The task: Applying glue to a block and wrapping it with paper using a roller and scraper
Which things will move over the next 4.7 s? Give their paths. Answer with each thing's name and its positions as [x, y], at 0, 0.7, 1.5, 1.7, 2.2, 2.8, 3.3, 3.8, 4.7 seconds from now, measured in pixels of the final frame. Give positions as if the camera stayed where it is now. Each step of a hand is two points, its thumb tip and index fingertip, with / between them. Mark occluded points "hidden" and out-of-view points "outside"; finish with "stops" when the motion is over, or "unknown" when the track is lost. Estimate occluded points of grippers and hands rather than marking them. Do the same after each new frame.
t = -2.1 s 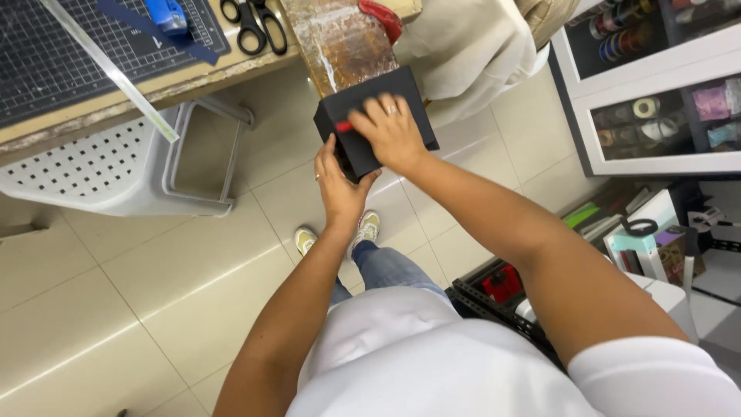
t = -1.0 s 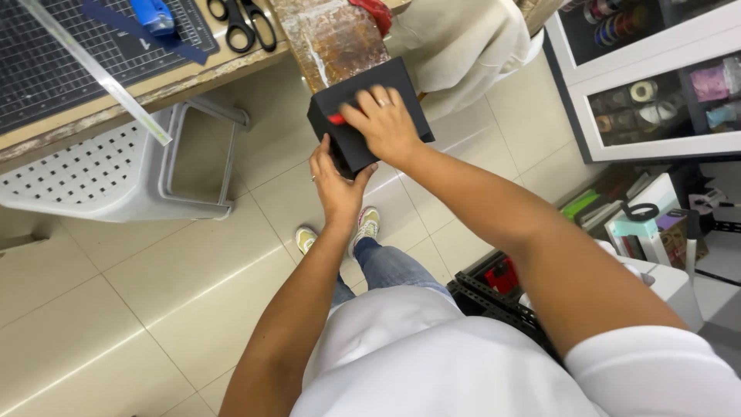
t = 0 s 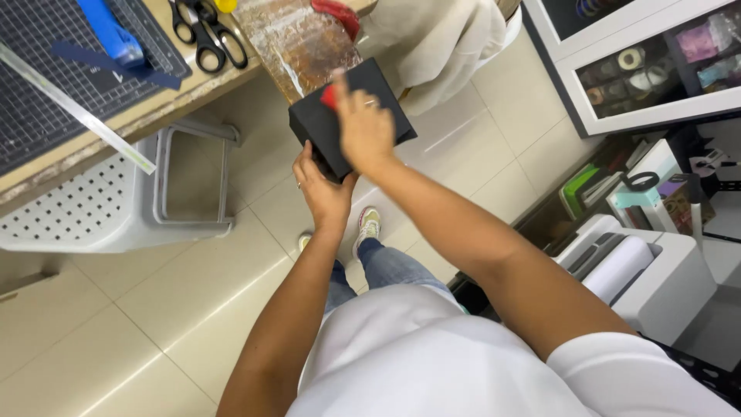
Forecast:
red plastic scraper: [331, 97] [311, 107] [385, 118] [334, 157] [379, 132] [405, 131] [400, 126] [380, 94] [391, 81]
left hand: [352, 167]/[308, 142] [350, 171]/[305, 142] [354, 172]/[309, 144] [350, 174]/[309, 144] [356, 169]/[309, 142] [393, 113]/[399, 103] [388, 138]/[371, 105] [377, 157]/[360, 120] [377, 158]/[362, 121]
right hand: [354, 117]/[344, 68] [331, 124]/[326, 81] [382, 139]/[389, 103] [353, 163]/[352, 128] [392, 150]/[387, 115] [405, 141]/[403, 119] [412, 118]/[400, 115] [398, 94]/[385, 90] [409, 87]/[401, 81]

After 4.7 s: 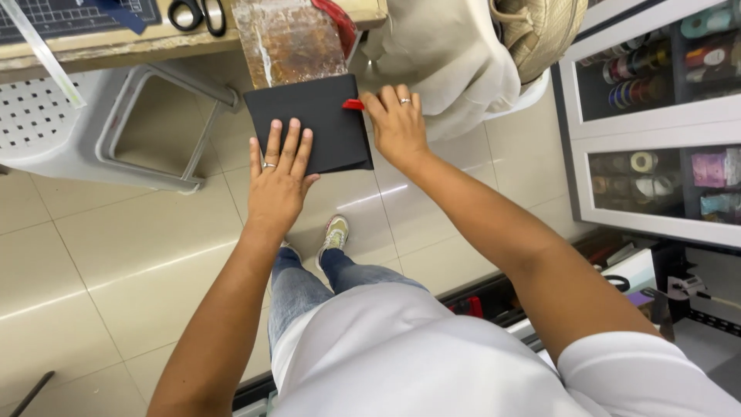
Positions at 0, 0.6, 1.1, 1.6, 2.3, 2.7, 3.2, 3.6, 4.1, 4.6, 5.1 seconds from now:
red plastic scraper: [354, 104] [361, 137] [340, 111] [329, 91] [272, 98] [316, 72] [289, 100] [273, 97] [319, 155] [290, 128] [265, 101]
black paper-wrapped box: [309, 125] [310, 125] [309, 127] [306, 132] [303, 130] [302, 133] [305, 122] [308, 123] [294, 123] [291, 125] [300, 126]
left hand: [317, 177]/[310, 134] [317, 176]/[311, 133] [318, 176]/[310, 133] [316, 176]/[246, 127] [314, 176]/[244, 127] [322, 177]/[240, 122] [273, 160]/[240, 122] [259, 159]/[245, 121] [248, 155]/[239, 118] [249, 160]/[241, 120] [254, 161]/[243, 123]
right hand: [372, 116]/[365, 108] [380, 143]/[373, 139] [361, 113]/[349, 106] [344, 90]/[337, 77] [288, 98]/[283, 89] [326, 87]/[314, 61] [304, 117]/[312, 80] [289, 117]/[299, 79] [356, 148]/[325, 136] [315, 128]/[298, 120] [280, 111]/[275, 103]

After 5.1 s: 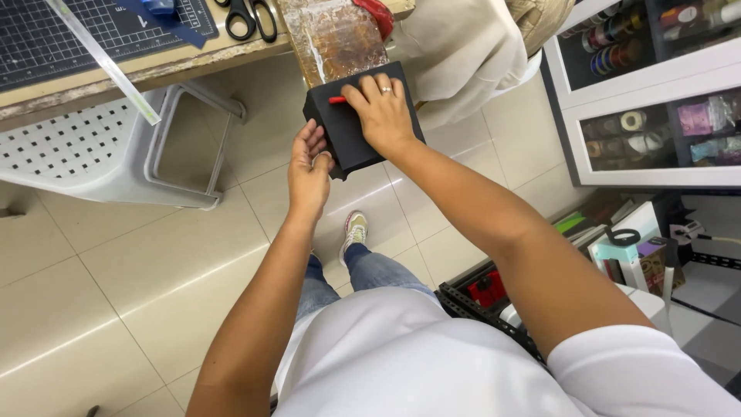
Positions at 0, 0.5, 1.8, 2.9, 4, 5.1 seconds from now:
red plastic scraper: [338, 100] [341, 145] [349, 139] [389, 81] [419, 119] [416, 135]
left hand: [324, 157]/[311, 124] [322, 159]/[309, 125] [319, 160]/[310, 126] [320, 158]/[319, 130] [326, 164]/[325, 132] [376, 166]/[322, 123]
right hand: [353, 107]/[346, 100] [353, 140]/[344, 134] [361, 142]/[353, 137] [389, 105]/[395, 68] [405, 138]/[420, 114] [414, 149]/[427, 121]

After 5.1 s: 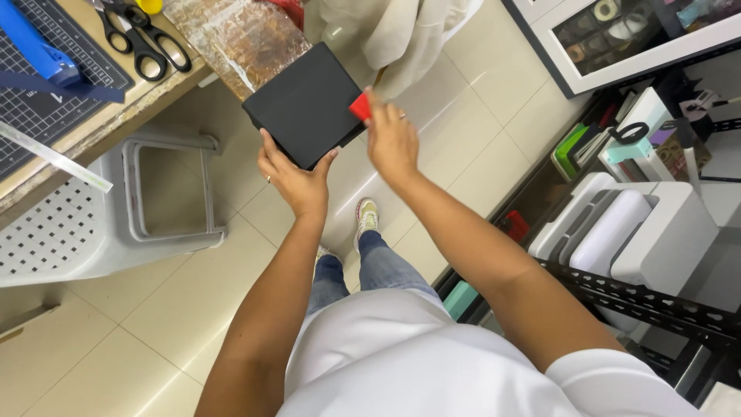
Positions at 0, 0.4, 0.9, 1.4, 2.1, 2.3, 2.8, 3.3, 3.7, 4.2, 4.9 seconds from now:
red plastic scraper: [361, 108] [364, 102] [309, 150] [290, 139] [410, 57] [397, 61] [301, 72] [272, 46] [270, 20] stops
left hand: [335, 152]/[263, 129] [331, 157]/[266, 132] [323, 157]/[266, 135] [318, 155]/[269, 138] [400, 90]/[371, 58] [380, 97]/[359, 62] [314, 130]/[265, 129] [342, 144]/[263, 136] [340, 137]/[266, 130] [339, 137]/[267, 128] [335, 140]/[290, 122]
right hand: [366, 122]/[367, 89] [363, 122]/[361, 92] [330, 152]/[321, 129] [304, 151]/[297, 120] [412, 66]/[408, 48] [401, 69]/[394, 56] [322, 68]/[305, 68] [288, 42]/[265, 31] [346, 43]/[341, 38] [343, 79]/[333, 88] [352, 86]/[345, 76]

